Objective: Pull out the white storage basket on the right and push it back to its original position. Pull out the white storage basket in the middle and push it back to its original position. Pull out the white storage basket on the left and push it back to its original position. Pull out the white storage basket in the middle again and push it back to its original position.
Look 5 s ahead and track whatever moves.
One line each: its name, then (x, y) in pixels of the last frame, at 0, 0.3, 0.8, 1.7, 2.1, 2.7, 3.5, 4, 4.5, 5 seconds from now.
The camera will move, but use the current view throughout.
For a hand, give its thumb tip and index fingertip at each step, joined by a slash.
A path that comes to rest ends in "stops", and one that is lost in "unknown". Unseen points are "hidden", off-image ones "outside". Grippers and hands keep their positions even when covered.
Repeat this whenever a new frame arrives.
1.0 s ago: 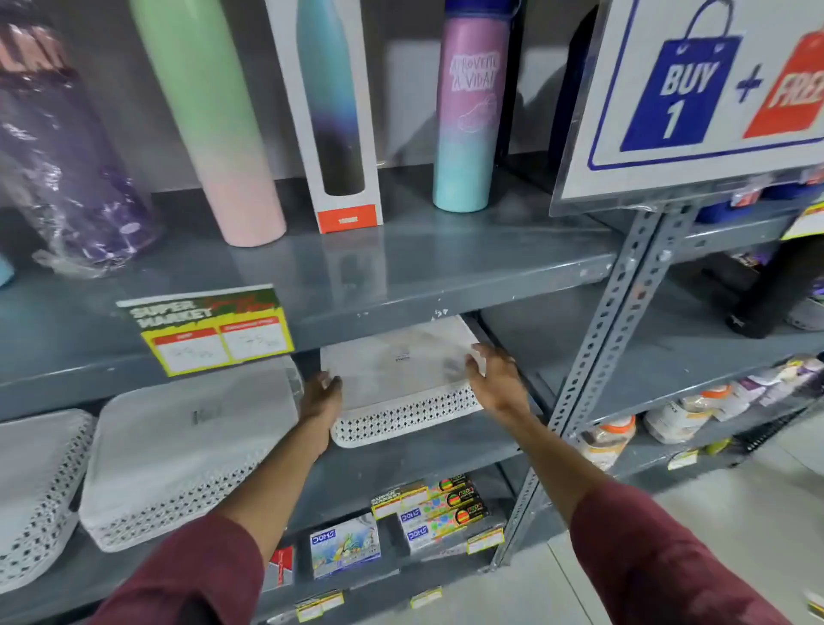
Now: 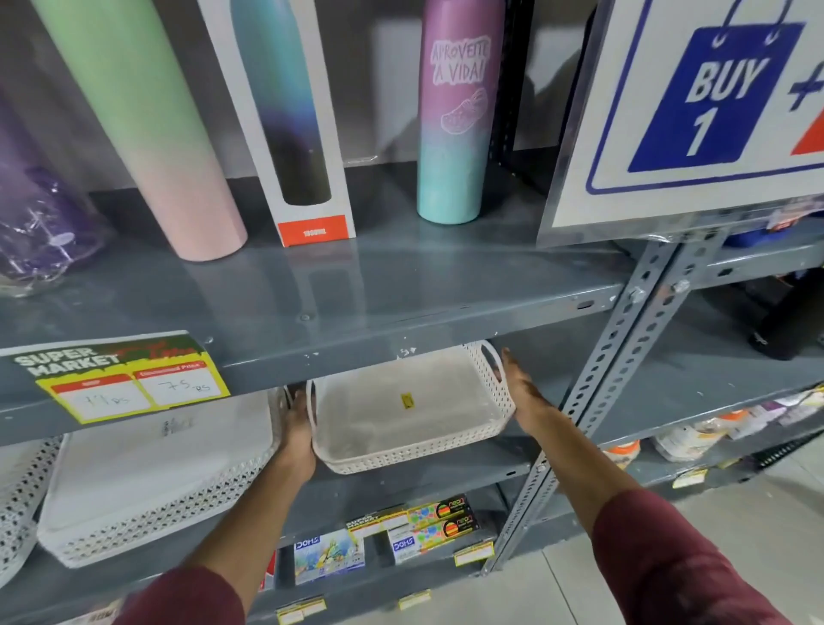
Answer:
white perforated storage basket: (409, 406) (414, 405) (429, 403) stops
white perforated storage basket: (161, 473) (161, 473) (179, 462) (190, 465) (199, 460) (199, 460) (199, 460) (192, 468) (218, 461) (221, 455)
white perforated storage basket: (21, 500) (21, 500) (21, 500) (21, 500) outside (51, 491) outside outside outside outside
left hand: (307, 382)/(318, 381) (277, 381)/(291, 376) (54, 479)/(65, 489) (12, 456)/(82, 457) outside outside outside outside (60, 472)/(54, 451) (72, 443)/(81, 453)
right hand: (502, 340)/(492, 369) (437, 361)/(448, 346) (252, 419)/(273, 396) (277, 407)/(293, 404) (99, 456)/(100, 431) outside/(19, 464) outside/(31, 474) (142, 429)/(147, 423) (290, 410)/(309, 385) (302, 393)/(314, 398)

